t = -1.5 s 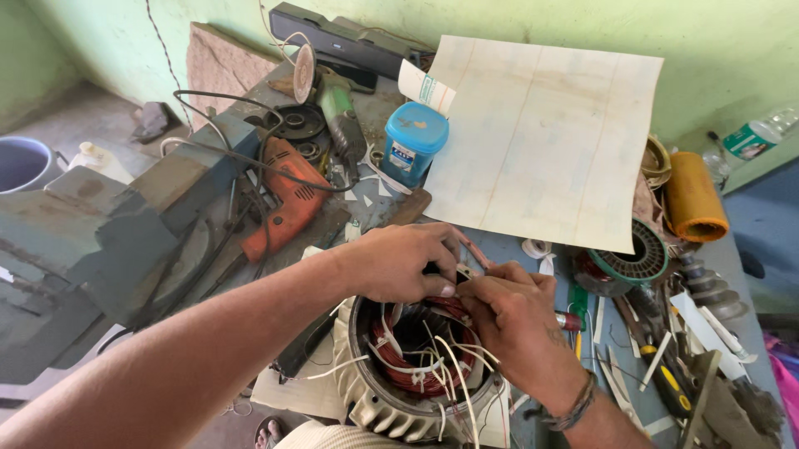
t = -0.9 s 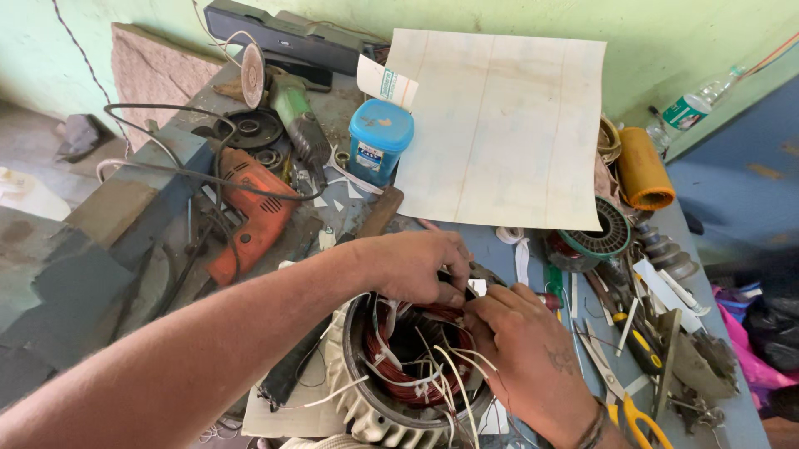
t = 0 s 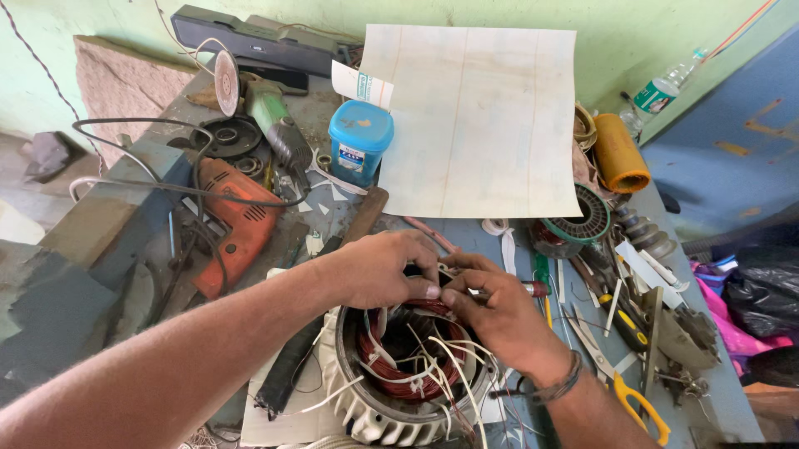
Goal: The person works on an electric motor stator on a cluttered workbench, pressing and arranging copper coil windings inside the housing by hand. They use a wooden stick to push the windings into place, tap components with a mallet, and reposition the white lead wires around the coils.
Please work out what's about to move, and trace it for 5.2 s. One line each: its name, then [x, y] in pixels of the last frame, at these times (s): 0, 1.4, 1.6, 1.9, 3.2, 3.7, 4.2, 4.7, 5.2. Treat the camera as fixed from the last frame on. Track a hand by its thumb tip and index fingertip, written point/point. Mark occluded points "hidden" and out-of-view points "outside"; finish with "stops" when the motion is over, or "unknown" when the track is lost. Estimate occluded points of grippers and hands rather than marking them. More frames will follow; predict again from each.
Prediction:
motor stator with copper windings: [406, 358] [407, 357] [408, 359] [414, 363] [406, 358] [406, 350] [403, 354] [400, 356] [390, 353]
left hand: [435, 296]/[429, 289] [453, 302]/[463, 307] [455, 307]/[460, 309] [458, 312]/[456, 308] [446, 302]/[449, 298] [422, 307]/[429, 253] [412, 301]/[424, 256] [394, 297]/[398, 284] [384, 294]/[386, 281]
right hand: [445, 298]/[444, 300] [476, 363]/[480, 305] [464, 338]/[484, 302] [462, 336]/[469, 316] [461, 341]/[457, 321] [429, 304]/[416, 263] [419, 307]/[412, 268] [431, 294]/[421, 289] [423, 298]/[409, 293]

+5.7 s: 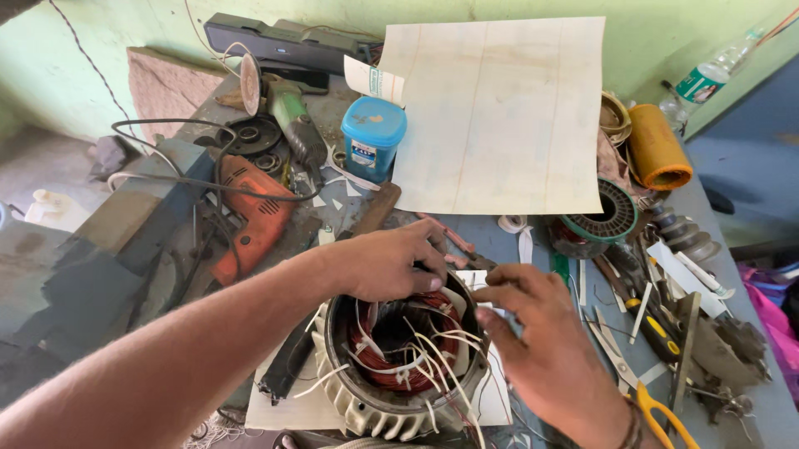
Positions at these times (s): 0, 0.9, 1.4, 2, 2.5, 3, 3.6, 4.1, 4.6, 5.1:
motor stator with copper windings: [399, 347] [413, 363] [409, 367] [414, 367] [413, 374] [409, 349] [411, 350] [424, 361] [428, 366] [438, 374]
left hand: [436, 288]/[444, 286] [466, 313]/[466, 312] [460, 312]/[458, 307] [449, 335]/[473, 318] [451, 337]/[466, 336] [439, 307]/[458, 294] [436, 281]/[453, 269] [460, 288]/[471, 287] [473, 300]/[493, 303] [470, 306]/[497, 307]
right hand: [478, 317]/[473, 296] [474, 344]/[482, 314] [462, 360]/[460, 320] [481, 351]/[489, 323] [480, 355]/[486, 346] [475, 324]/[476, 312] [465, 316]/[461, 292] [504, 334]/[511, 320] [487, 337]/[479, 314] [502, 347]/[501, 349]

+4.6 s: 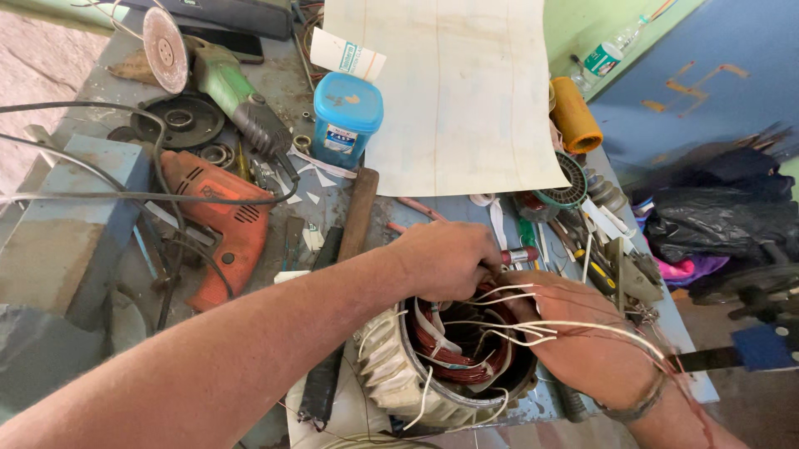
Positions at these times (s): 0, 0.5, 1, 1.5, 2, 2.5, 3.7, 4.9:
motor stator with copper windings: [449, 347] [456, 353] [449, 351] [448, 354] [449, 355] [444, 345] [443, 330] [490, 340]
left hand: [477, 278]/[491, 277] [478, 285]/[498, 280] [472, 281]/[477, 275] [444, 298]/[457, 283] [438, 304]/[456, 293] [445, 293]/[461, 266] [373, 386]/[389, 373] outside
right hand: [509, 312]/[494, 292] [510, 316]/[503, 316] [495, 317]/[485, 287] [491, 301]/[481, 276] [485, 312]/[486, 296] [500, 297]/[496, 282] [525, 363]/[522, 349] [507, 268]/[490, 267]

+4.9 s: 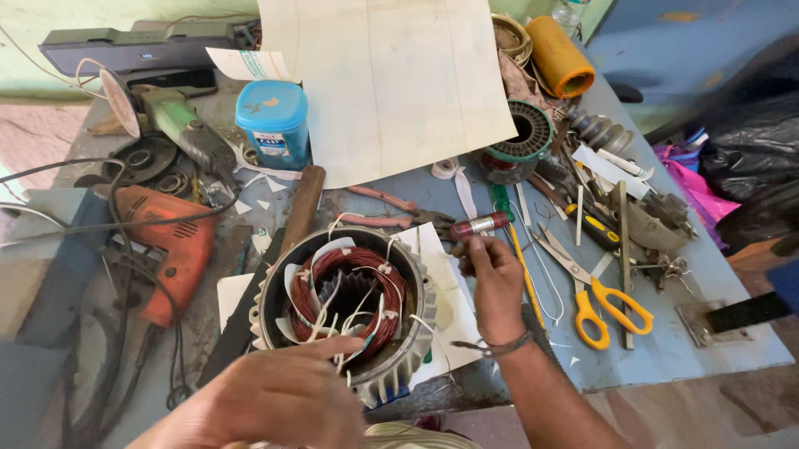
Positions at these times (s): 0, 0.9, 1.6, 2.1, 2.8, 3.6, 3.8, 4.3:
motor stator with copper windings: [346, 312] [348, 313] [371, 336] [368, 335] [376, 347] [371, 334] [367, 323] [371, 324]
small white insulation paper piece: hidden [499, 296] [441, 294] [455, 315] [464, 391] [441, 357] [433, 273] [386, 267]
left hand: [273, 446]/outside [254, 395]/[272, 365] [380, 273]/[389, 251] [379, 281]/[390, 250] [343, 294]/[369, 220] [356, 281]/[355, 232] [353, 279]/[349, 239] [349, 267]/[354, 237]
right hand: [475, 237]/[461, 240] [497, 285]/[483, 280] [444, 280]/[449, 265] [463, 308]/[465, 297] [479, 384]/[477, 386] [449, 339]/[465, 335] [445, 273]/[439, 254] [401, 267]/[389, 251]

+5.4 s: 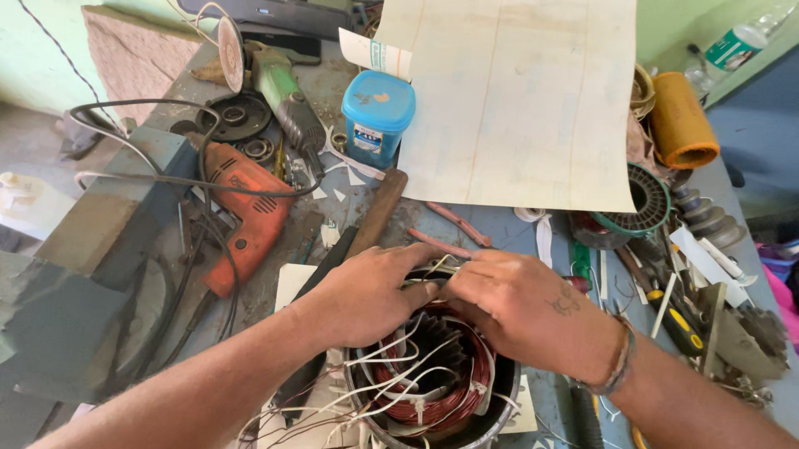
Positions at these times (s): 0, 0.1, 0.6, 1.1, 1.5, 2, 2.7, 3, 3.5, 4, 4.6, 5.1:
motor stator with copper windings: [431, 368] [430, 367] [430, 364] [429, 365] [429, 363] [426, 360] [426, 365] [421, 372] [427, 349] [429, 362] stops
small white insulation paper piece: hidden hidden [464, 274] [457, 272] [485, 373] [497, 394] [531, 435] [528, 448] [632, 446] [483, 323] [478, 326] [457, 320]
left hand: [434, 293]/[439, 251] [435, 291]/[438, 250] [442, 293]/[437, 259] [443, 292]/[434, 263] [444, 295]/[441, 247] [479, 392]/[518, 301] [508, 397]/[523, 321] [507, 412]/[516, 352] [521, 407]/[528, 364] [517, 405]/[530, 387] [518, 402]/[525, 391] [522, 402]/[526, 395]
right hand: [460, 311]/[458, 298] [472, 309]/[474, 297] [476, 313]/[459, 301] [478, 319]/[456, 296] [488, 372]/[489, 331] [487, 397]/[521, 347] [512, 427]/[512, 391] [515, 424]/[527, 397] [599, 381]/[599, 367] [491, 330]/[493, 325] [479, 334]/[500, 335] [465, 326]/[475, 324]

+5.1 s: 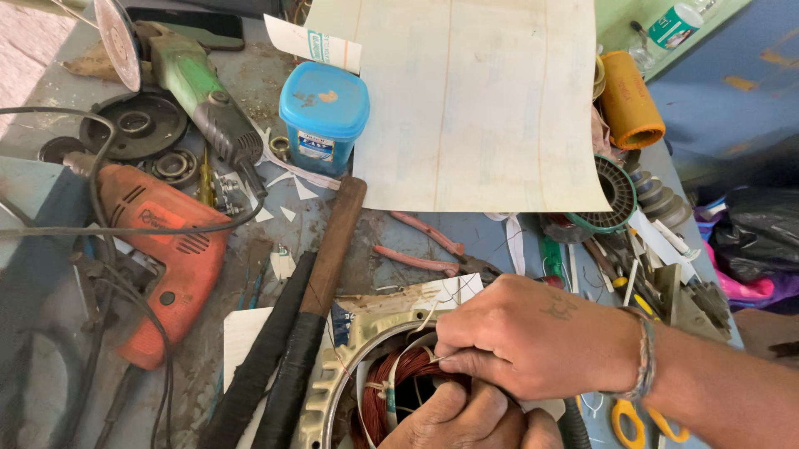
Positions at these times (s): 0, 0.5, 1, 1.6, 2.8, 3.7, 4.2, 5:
motor stator with copper windings: [409, 397] [411, 394] [415, 393] [419, 417] [398, 420] [391, 413] [382, 410] [390, 411]
small white insulation paper piece: [441, 359] [434, 356] hidden hidden [424, 333] hidden hidden hidden
left hand: [510, 423]/[515, 418] [508, 431]/[514, 425] [490, 447]/[505, 417] [415, 361]/[415, 350] [410, 342]/[399, 330] [365, 359]/[365, 298] [357, 355]/[363, 270] [403, 339]/[396, 323]
right hand: [451, 366]/[461, 360] [471, 382]/[447, 358] [441, 381]/[417, 369] [486, 364]/[470, 339] [452, 356]/[452, 342] [402, 340]/[398, 331] [405, 336]/[386, 337] [439, 349]/[430, 334]

